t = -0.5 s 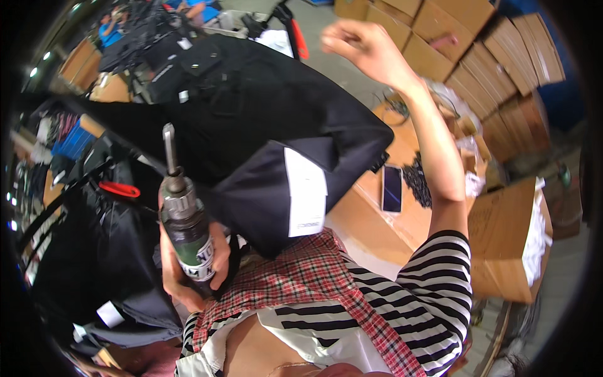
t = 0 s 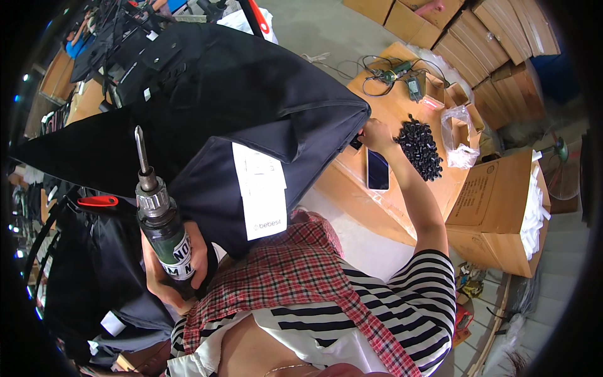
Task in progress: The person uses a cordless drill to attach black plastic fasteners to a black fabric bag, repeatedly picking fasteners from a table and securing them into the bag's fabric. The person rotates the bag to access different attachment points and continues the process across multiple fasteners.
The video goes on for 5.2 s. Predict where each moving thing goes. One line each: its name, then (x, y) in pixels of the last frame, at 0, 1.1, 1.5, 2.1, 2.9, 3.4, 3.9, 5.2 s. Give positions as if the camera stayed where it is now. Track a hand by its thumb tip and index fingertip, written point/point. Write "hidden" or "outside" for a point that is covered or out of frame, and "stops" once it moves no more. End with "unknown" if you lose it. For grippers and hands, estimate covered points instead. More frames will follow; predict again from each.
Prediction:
green cordless drill: (164, 231) (156, 260) (151, 275) (92, 266) (98, 240) (76, 234) (56, 202) (113, 204)
black fabric bag with white label: (221, 132) (221, 132) (221, 132) (221, 132) (175, 123) (165, 121) (168, 128) (161, 148)
small black plastic fastener: hidden (124, 120) (96, 166) (28, 209) (41, 186) hidden hidden (54, 137)
left hand: (174, 298)/(192, 275) (196, 331)/(145, 197) (182, 338)/(141, 208) (111, 312)/(72, 224) (116, 271)/(76, 208) (88, 256)/(62, 206) (59, 215)/(34, 189) (150, 227)/(90, 177)
right hand: (362, 139)/(361, 134) (141, 124)/(111, 118) (113, 160)/(77, 168) (130, 229)/(115, 226) (66, 124)/(55, 119) (57, 149)/(48, 136) (63, 133)/(60, 126) (66, 117)/(48, 121)

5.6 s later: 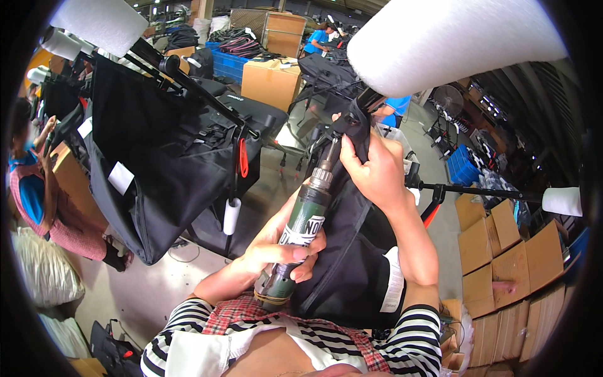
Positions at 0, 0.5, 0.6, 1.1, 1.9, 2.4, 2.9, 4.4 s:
green cordless drill: (303, 224) (288, 224) (260, 242) (303, 285) (320, 275) (363, 257) (363, 252) (369, 251)
black fabric bag with white label: (354, 240) (354, 243) (361, 241) (375, 240) (380, 237) (426, 218) (425, 211) (419, 208)
black webbing strap: hidden hidden hidden hidden hidden (391, 294) (370, 299) (367, 261)
left hand: (307, 257)/(313, 181) (288, 257)/(299, 184) (255, 269)/(274, 209) (309, 282)/(329, 269) (327, 272)/(332, 251) (362, 260)/(376, 230) (368, 256)/(382, 218) (377, 257)/(386, 215)
right hand: (348, 140)/(344, 120) (352, 156)/(358, 121) (404, 183)/(411, 148) (448, 260)/(428, 255) (307, 278)/(313, 264) (470, 336)/(472, 329) (494, 328)/(489, 323) (417, 228)/(414, 234)

